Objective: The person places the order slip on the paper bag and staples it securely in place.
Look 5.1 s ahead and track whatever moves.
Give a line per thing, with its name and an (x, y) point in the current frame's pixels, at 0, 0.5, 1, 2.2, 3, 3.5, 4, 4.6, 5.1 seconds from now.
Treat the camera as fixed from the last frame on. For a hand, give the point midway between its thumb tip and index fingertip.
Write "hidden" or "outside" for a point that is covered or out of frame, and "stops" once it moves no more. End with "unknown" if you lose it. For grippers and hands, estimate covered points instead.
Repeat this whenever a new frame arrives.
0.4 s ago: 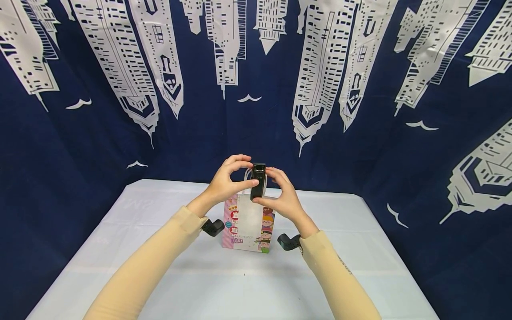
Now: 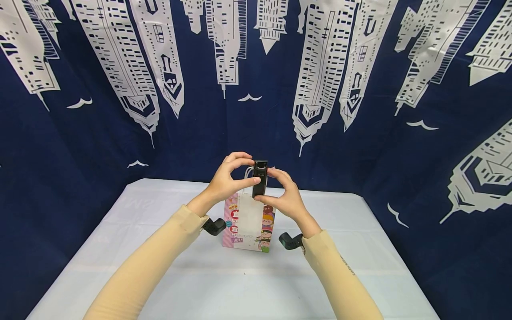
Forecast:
black stapler: (260, 180) (263, 182) (275, 185) (295, 214) (294, 242) (294, 249) stops
left hand: (262, 172) (265, 174) (246, 175) (218, 212) (217, 229) (216, 234) (215, 237) (215, 240) (216, 241)
right hand: (266, 184) (269, 188) (281, 192) (303, 218) (301, 242) (302, 249) (304, 252) stops

